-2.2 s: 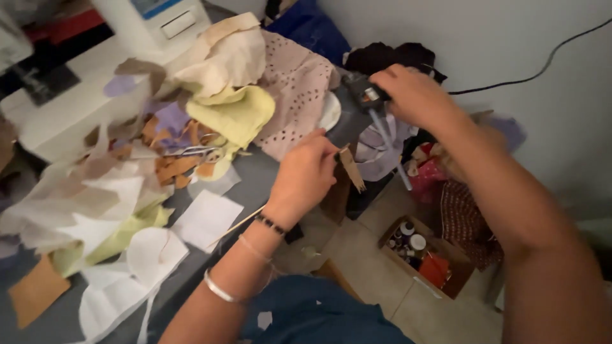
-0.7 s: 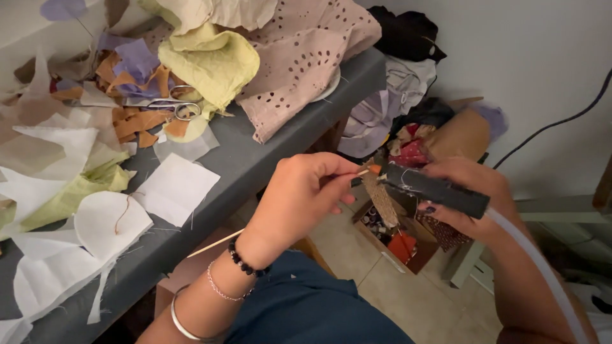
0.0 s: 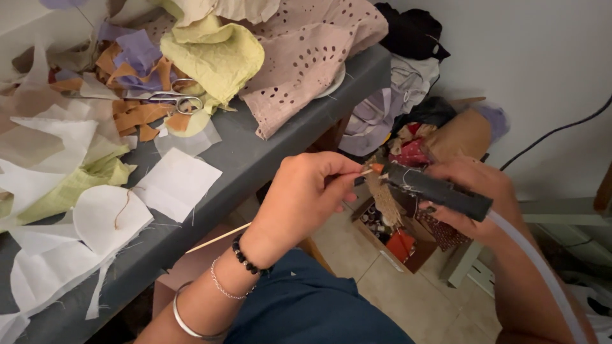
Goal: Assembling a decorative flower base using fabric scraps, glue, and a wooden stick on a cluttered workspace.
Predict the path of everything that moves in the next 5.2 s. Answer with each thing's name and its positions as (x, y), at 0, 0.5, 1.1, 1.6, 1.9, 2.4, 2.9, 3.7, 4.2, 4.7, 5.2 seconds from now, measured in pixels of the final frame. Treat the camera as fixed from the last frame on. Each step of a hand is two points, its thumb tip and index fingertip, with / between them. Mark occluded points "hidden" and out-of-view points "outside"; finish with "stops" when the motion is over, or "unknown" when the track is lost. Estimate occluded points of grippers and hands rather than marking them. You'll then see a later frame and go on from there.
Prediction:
black hot glue gun: (435, 190) (439, 189) (448, 70) outside outside outside (373, 35) (367, 49) stops
thin wooden stick: (277, 211) (277, 210) (240, 257) (226, 281) (229, 274) (228, 280) (227, 281) (213, 298) outside outside outside
frayed burlap strip: (382, 198) (371, 193) (340, 237) (326, 267) (326, 263) (325, 269) (324, 273) (310, 293) (264, 327) (202, 325) (233, 326)
pink eyelet fabric: (308, 57) (308, 57) (308, 57) (276, 24) (273, 14) outside (297, 17) (297, 17) outside (199, 8) hidden
left hand: (352, 176)/(361, 181) (348, 176)/(357, 182) (319, 224)/(327, 222) (305, 253)/(315, 252) (305, 246)/(315, 251) (304, 250)/(314, 255) (304, 256)/(315, 257) (290, 274)/(303, 275) (237, 313)/(256, 305) (168, 326)/(183, 315) (197, 318)/(208, 311)
right hand: (433, 211)/(426, 181) (436, 204)/(429, 179) (423, 96)/(441, 61) outside unknown

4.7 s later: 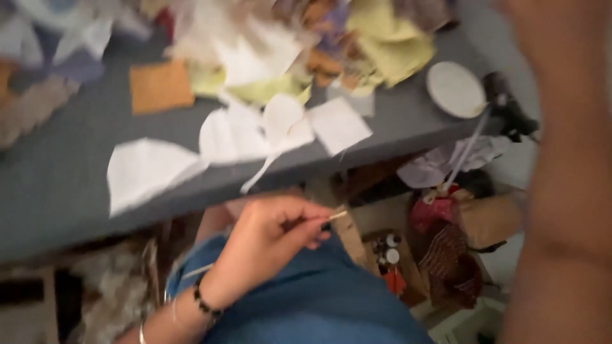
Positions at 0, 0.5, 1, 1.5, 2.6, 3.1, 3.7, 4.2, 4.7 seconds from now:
thin wooden stick: (260, 247) (273, 258) (274, 260) (273, 267) (262, 261) (262, 260) (252, 243) (257, 255) (254, 253)
frayed burlap strip: (349, 236) (345, 254) (346, 250) (358, 272) (346, 251) (347, 246) (344, 234) (348, 226) (348, 226)
left hand: (323, 224)/(332, 223) (324, 234)/(330, 233) (327, 238)/(335, 237) (333, 248)/(337, 252) (329, 234)/(329, 239) (329, 236)/(329, 233) (326, 237)/(330, 230) (320, 249)/(332, 236) (332, 245)/(330, 241)
right hand: (473, 15)/(481, 7) (341, 243)/(334, 214) (343, 240)/(338, 233) (346, 251)/(345, 251) (345, 247)/(341, 246) (341, 240)/(340, 228) (334, 243)/(340, 237) (343, 234)/(347, 237) (345, 238)/(347, 242)

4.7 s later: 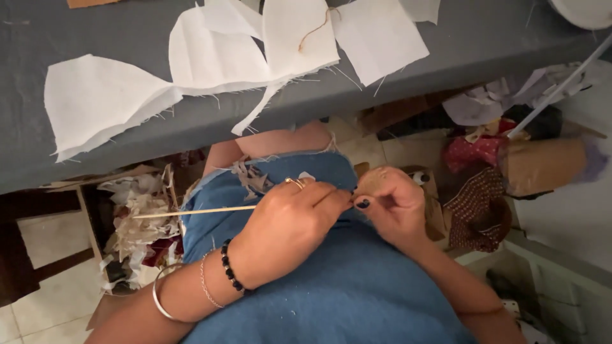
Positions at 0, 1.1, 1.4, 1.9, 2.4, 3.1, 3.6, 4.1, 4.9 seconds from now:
thin wooden stick: (249, 207) (242, 201) (238, 202) (247, 195) (244, 189) (256, 196) (263, 194) (260, 196) (262, 200)
frayed burlap strip: (369, 183) (355, 192) (350, 203) (350, 206) (350, 209) (353, 211) (362, 206) (357, 212) (351, 223)
left hand: (345, 205)/(343, 200) (332, 204)/(328, 216) (337, 202)/(332, 213) (345, 207)/(344, 205) (338, 206)/(338, 207) (337, 214)/(348, 201) (341, 213)/(361, 196) (339, 216)/(355, 211) (338, 223)/(358, 206)
right hand: (362, 199)/(365, 202) (354, 211)/(361, 196) (352, 210)/(354, 197) (357, 206)/(355, 200) (357, 209)/(352, 200) (357, 207)/(354, 201) (366, 204)/(365, 198) (361, 218)/(359, 211) (360, 216)/(358, 216)

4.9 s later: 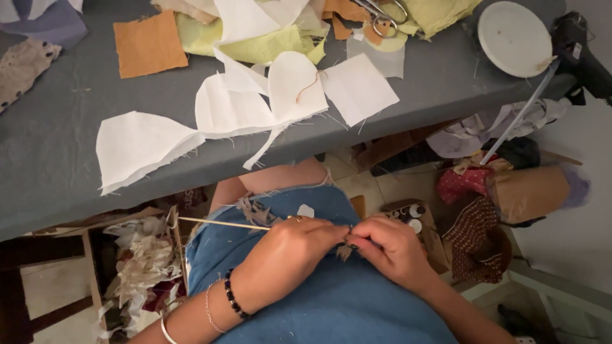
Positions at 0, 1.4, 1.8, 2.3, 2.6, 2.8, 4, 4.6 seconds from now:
thin wooden stick: (265, 228) (260, 236) (268, 232) (270, 238) (270, 240) (270, 247) (275, 241) (275, 235)
frayed burlap strip: (345, 247) (346, 248) (352, 240) (350, 229) (351, 232) (354, 238) (346, 225) (345, 221)
left hand: (333, 247)/(350, 231) (326, 244)/(345, 233) (332, 236)/(345, 226) (335, 236)/(341, 218) (337, 239)/(344, 226) (336, 243)/(347, 233) (332, 230)/(338, 225) (329, 221)/(336, 216)

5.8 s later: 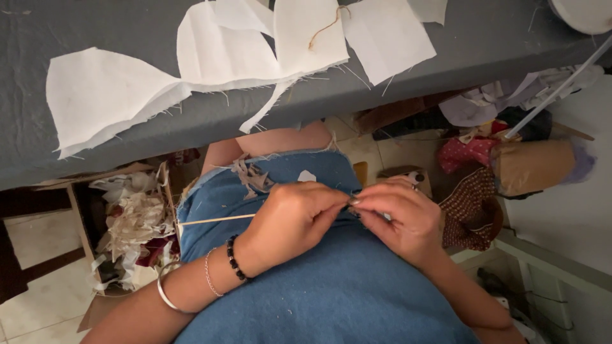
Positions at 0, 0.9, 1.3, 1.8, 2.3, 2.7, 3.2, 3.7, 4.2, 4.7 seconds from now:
thin wooden stick: (270, 213) (257, 209) (257, 210) (277, 205) (281, 208) (282, 210) (281, 206) (277, 216) (297, 218) (423, 153)
frayed burlap strip: (353, 203) (353, 204) (353, 207) (365, 207) (364, 199) (364, 200) (361, 206) (359, 204) (379, 210) (550, 161)
left hand: (342, 205)/(352, 200) (344, 212)/(344, 211) (338, 218)/(340, 219) (339, 203)/(356, 197) (339, 204)/(356, 194) (341, 202)/(357, 192) (341, 200)/(353, 189) (340, 206)/(354, 200) (366, 208)/(379, 202) (520, 140)/(536, 146)
right hand: (354, 208)/(353, 203) (351, 210)/(358, 190) (353, 210)/(350, 219) (364, 214)/(360, 196) (357, 206)/(357, 198) (355, 207)/(358, 206) (361, 200)/(362, 187) (357, 204)/(359, 196) (386, 205)/(386, 190) outside

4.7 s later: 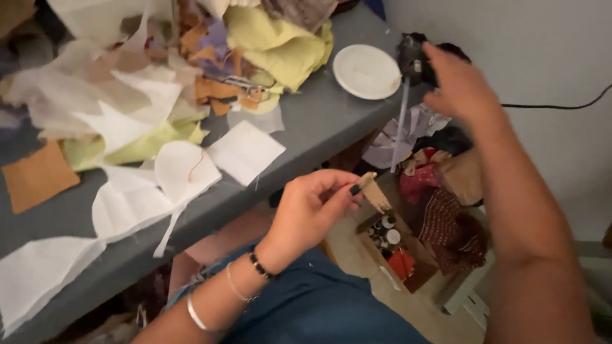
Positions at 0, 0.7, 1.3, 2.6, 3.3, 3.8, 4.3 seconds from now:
black hot glue gun: (413, 59) (501, 149) (464, 183) (456, 192) (462, 102) (409, 59) (414, 63)
thin wooden stick: (292, 222) (325, 198) (328, 202) (328, 205) (320, 217) (285, 253) (246, 280)
frayed burlap strip: (375, 193) (403, 160) (402, 162) (401, 163) (400, 189) (353, 236) (308, 253)
left hand: (348, 188)/(363, 186) (378, 159)/(389, 153) (382, 165)/(394, 158) (383, 169)/(397, 163) (372, 188)/(387, 182) (326, 233)/(341, 223) (279, 258)/(293, 247)
right hand: (428, 97)/(428, 44) (487, 149)/(491, 128) (440, 204)/(454, 173) (438, 205)/(453, 182) (458, 128)/(459, 106) (417, 77)/(412, 50) (415, 99)/(422, 101)

